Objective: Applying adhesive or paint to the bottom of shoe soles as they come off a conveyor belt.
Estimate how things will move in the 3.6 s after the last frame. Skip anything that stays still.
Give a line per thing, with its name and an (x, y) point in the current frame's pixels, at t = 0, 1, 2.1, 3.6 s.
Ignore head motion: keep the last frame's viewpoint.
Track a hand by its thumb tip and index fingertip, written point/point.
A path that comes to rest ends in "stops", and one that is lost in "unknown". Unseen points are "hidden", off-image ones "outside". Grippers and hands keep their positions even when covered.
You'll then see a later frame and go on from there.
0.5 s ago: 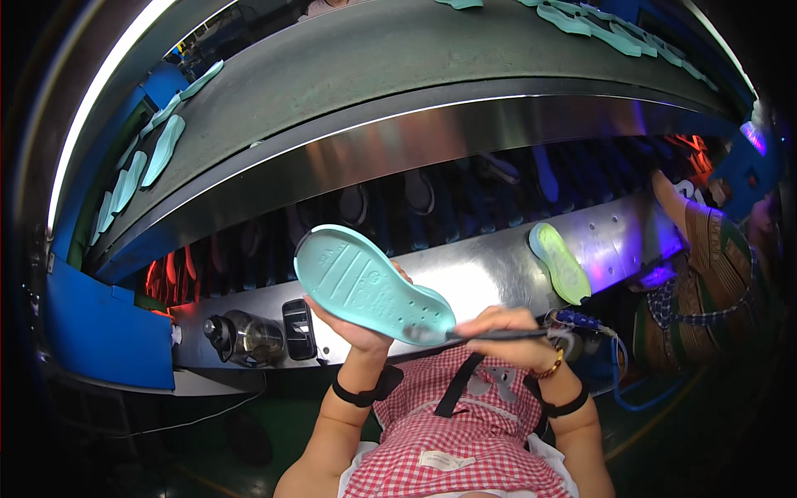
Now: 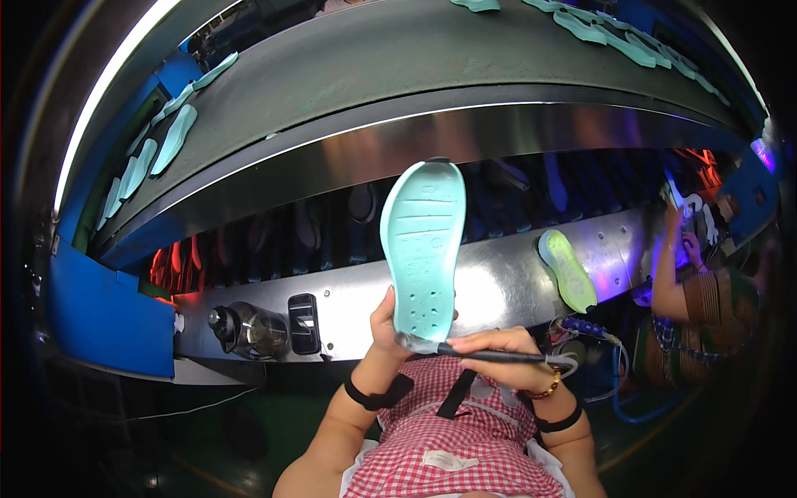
turquoise shoe sole: (423, 253) (469, 338) (423, 300) (443, 261)
black glue brush with hose: (481, 355) (538, 369) (488, 377) (494, 361)
left hand: (383, 289)/(435, 272) (416, 330)/(452, 328) (375, 288)/(437, 275) (404, 286)/(435, 259)
right hand: (468, 365)/(458, 349) (525, 378)/(517, 366) (479, 368)/(475, 354) (480, 364)/(476, 349)

